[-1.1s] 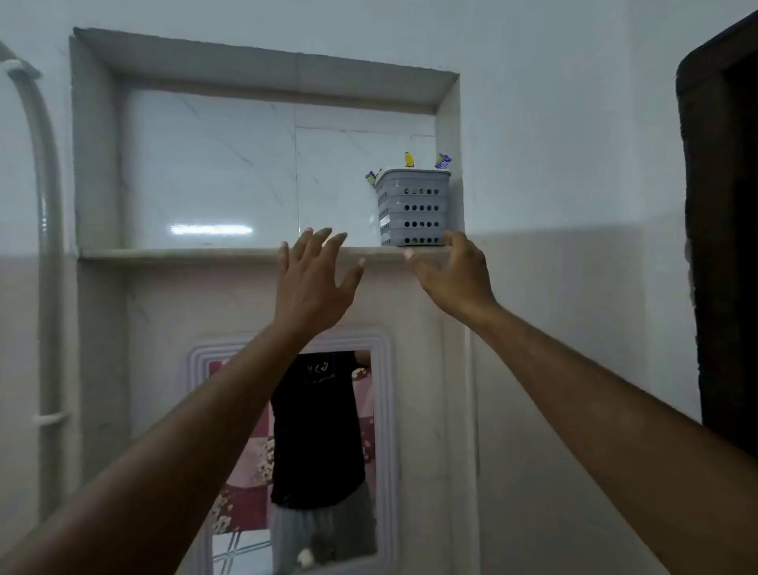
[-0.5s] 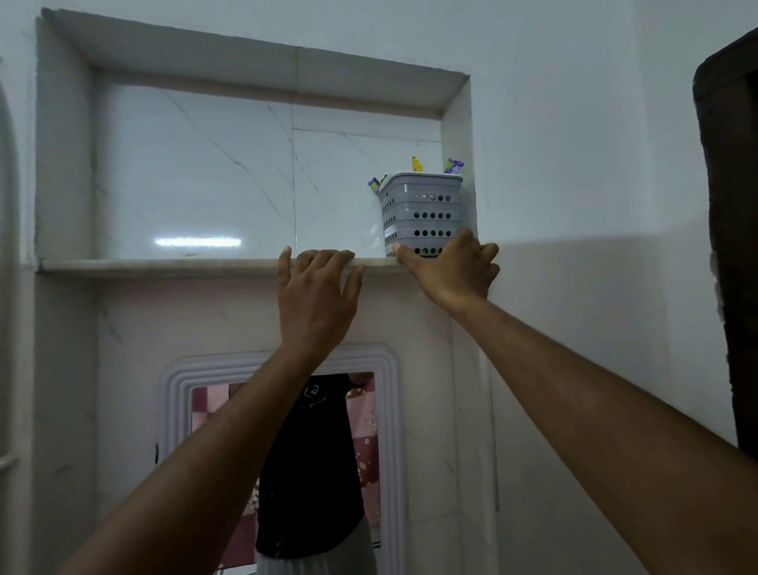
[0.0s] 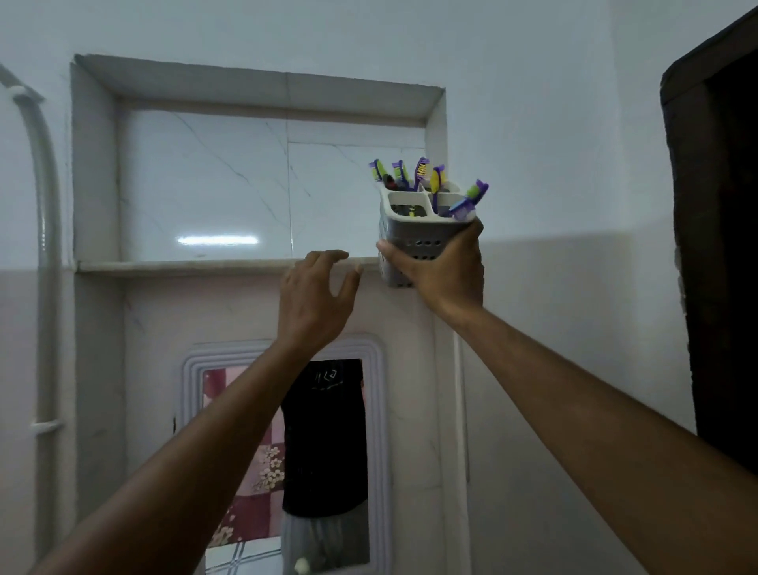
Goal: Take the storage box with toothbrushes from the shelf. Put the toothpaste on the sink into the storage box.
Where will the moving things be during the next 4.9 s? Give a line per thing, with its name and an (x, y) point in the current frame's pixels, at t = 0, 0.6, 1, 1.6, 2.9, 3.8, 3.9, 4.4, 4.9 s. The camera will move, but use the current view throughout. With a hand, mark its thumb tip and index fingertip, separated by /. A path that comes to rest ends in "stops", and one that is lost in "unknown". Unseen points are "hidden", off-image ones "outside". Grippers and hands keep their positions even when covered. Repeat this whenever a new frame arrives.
grey perforated storage box with toothbrushes: (424, 237) (439, 471) outside outside outside outside outside outside outside
left hand: (357, 266)/(344, 256) (348, 458)/(326, 434) outside outside outside outside outside outside outside
right hand: (377, 239)/(458, 215) (387, 482)/(461, 431) outside outside outside outside outside outside outside

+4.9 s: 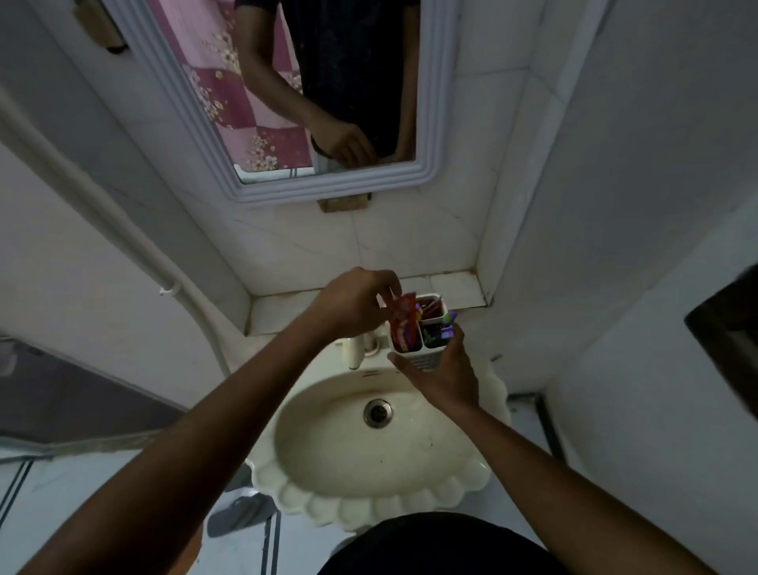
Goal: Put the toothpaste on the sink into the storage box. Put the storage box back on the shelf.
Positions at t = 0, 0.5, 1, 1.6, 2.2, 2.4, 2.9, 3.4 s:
grey perforated storage box with toothbrushes: (422, 333) (425, 335) (420, 314) (513, 83) hidden hidden hidden hidden
purple and red toothpaste tube with white cap: (431, 308) (435, 308) (429, 276) outside hidden hidden hidden hidden
red toothpaste tube: (405, 322) (412, 332) (405, 293) outside hidden hidden hidden hidden
left hand: (394, 307)/(397, 295) (396, 318)/(401, 317) (364, 281)/(355, 271) (378, 57)/(347, 30) unknown
right hand: (387, 354)/(445, 317) (387, 361)/(457, 315) (389, 323)/(446, 287) (463, 63)/outside unknown

